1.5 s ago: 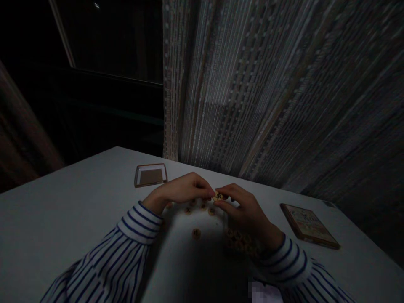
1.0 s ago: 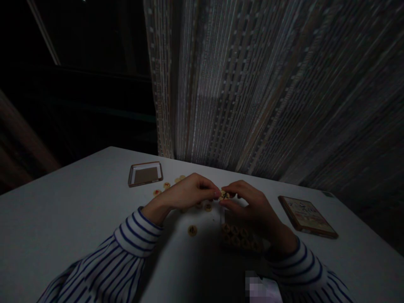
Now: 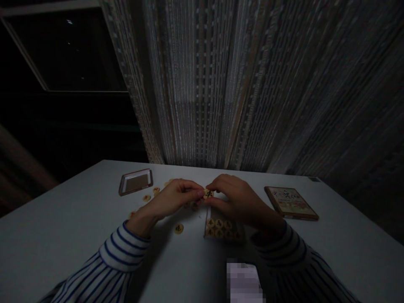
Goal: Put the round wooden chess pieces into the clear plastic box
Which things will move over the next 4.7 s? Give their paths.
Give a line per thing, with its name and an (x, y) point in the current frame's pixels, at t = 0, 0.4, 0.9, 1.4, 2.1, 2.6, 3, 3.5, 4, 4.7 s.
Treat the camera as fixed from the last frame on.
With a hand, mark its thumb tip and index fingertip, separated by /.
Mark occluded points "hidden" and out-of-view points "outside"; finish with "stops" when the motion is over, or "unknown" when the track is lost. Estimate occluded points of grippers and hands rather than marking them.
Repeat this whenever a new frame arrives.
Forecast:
round wooden chess piece with black character: (208, 194) (211, 197) (215, 208) (213, 212) (213, 212) (214, 213) (215, 213) (225, 214) (233, 218) (232, 222)
left hand: (205, 193)/(206, 199) (210, 197)/(210, 201) (212, 210)/(213, 210) (212, 215)/(214, 212) (211, 213)/(213, 213) (212, 213)/(213, 212) (213, 214)/(215, 212) (205, 209)/(207, 208) (206, 213)/(209, 210) (208, 218)/(210, 213)
right hand: (205, 202)/(207, 194) (210, 206)/(211, 197) (215, 214)/(213, 209) (214, 213)/(211, 213) (216, 213)/(208, 208) (214, 216)/(210, 211) (215, 217)/(212, 212) (227, 217)/(224, 214) (238, 223)/(230, 218) (241, 226)/(234, 224)

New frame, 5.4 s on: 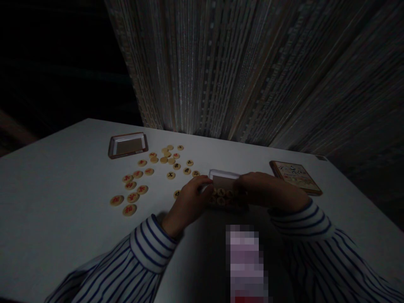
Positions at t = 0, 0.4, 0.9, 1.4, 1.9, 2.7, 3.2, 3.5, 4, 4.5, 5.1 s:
left hand: (213, 187)/(216, 183) (213, 188)/(216, 184) (213, 188)/(217, 185) (211, 188)/(216, 186) (212, 188)/(216, 186) (212, 189)/(216, 186) (212, 189)/(216, 187) (212, 189)/(216, 187) (211, 188)/(215, 186) (211, 189)/(215, 186) (208, 180)/(212, 179)
right hand: (244, 194)/(240, 196) (244, 194)/(240, 196) (244, 194)/(240, 197) (244, 195)/(238, 197) (245, 195)/(240, 198) (246, 196)/(239, 198) (247, 197)/(240, 199) (245, 197)/(240, 199) (246, 186)/(240, 187) (247, 179)/(245, 181) (245, 176)/(247, 180)

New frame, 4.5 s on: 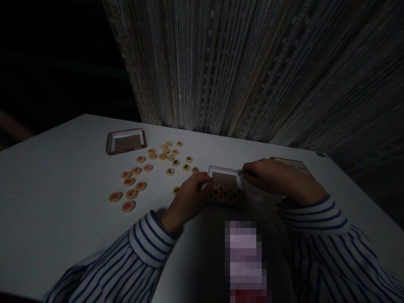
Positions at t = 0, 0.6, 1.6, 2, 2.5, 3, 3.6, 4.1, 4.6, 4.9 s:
left hand: (211, 185)/(215, 182) (208, 176)/(211, 175) (200, 168)/(201, 169) (184, 160)/(183, 155) (180, 154)/(178, 151) (165, 147)/(167, 143) (143, 140)/(145, 137) (149, 152)/(153, 148) (151, 157)/(156, 152) (151, 158)/(155, 153)
right hand: (247, 175)/(245, 178) (245, 172)/(247, 176) (237, 169)/(237, 173) (238, 166)/(232, 165) (237, 162)/(230, 159) (237, 161)/(228, 158) (227, 162)/(222, 158) (192, 156)/(192, 155) (172, 158)/(175, 156) (168, 159)/(173, 157)

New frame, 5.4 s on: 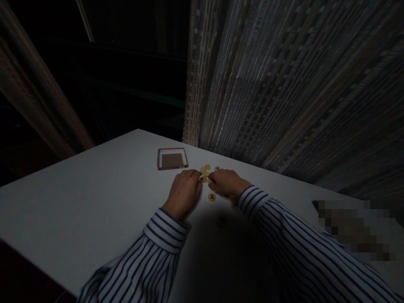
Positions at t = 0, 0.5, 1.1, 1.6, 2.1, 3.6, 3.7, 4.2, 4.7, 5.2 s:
round wooden chess piece with red character: (210, 181) (209, 181) (208, 179) (207, 175) (207, 177) (203, 186) (204, 187) (203, 190) stops
left hand: (200, 181)/(202, 176) (200, 181)/(203, 176) (201, 181)/(203, 176) (204, 181)/(204, 175) (207, 181)/(207, 174) (205, 187)/(203, 186) (206, 188)/(203, 186) (205, 190)/(200, 189) stops
right hand: (211, 184)/(212, 182) (210, 183)/(212, 181) (209, 179)/(207, 180) (207, 176)/(206, 182) (206, 176)/(204, 182) (211, 176)/(207, 179) (211, 176)/(207, 179) (213, 174)/(209, 179) (219, 170)/(215, 173) (222, 169)/(219, 172)

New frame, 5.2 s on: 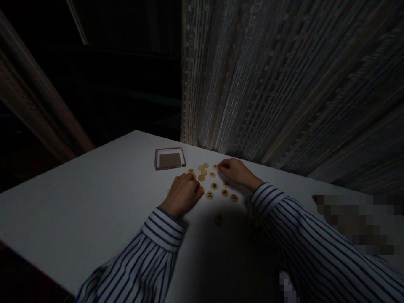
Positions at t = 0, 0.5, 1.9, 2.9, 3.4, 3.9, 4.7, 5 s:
round wooden chess piece with red character: hidden hidden (192, 176) (194, 173) (192, 165) (192, 159) stops
left hand: (203, 189)/(199, 189) (204, 186)/(200, 183) (183, 162)/(185, 163) (183, 160)/(186, 161) (185, 159)/(189, 159) (189, 160)/(194, 160) (193, 159)/(194, 161) (194, 159)/(193, 159)
right hand: (220, 167)/(217, 170) (225, 167)/(221, 170) (195, 175)/(200, 175) (193, 174)/(196, 174) (194, 168)/(191, 169) (193, 160)/(189, 163) (196, 159)/(191, 163) (197, 158)/(191, 161)

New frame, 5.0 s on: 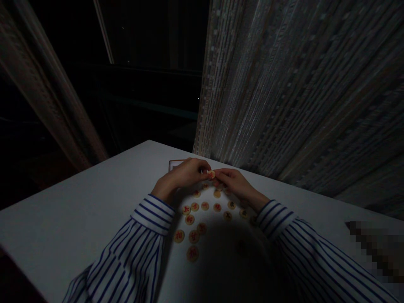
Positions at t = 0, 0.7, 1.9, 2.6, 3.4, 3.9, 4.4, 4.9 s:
round wooden chess piece with red character: (211, 175) (211, 173) (211, 175) (210, 181) (207, 194) stops
left hand: (212, 175)/(211, 175) (211, 172)/(216, 171) (210, 171)/(210, 170) (206, 176)/(208, 176) (200, 174)/(205, 173) (202, 174)/(206, 172) (213, 174)/(217, 173) (208, 176)/(211, 176)
right hand: (215, 174)/(208, 176) (215, 173)/(210, 176) (212, 180)/(210, 172) (211, 187)/(208, 180) (207, 197)/(207, 196) (215, 188)/(213, 183) (232, 184)/(227, 183) (221, 197)/(217, 194)

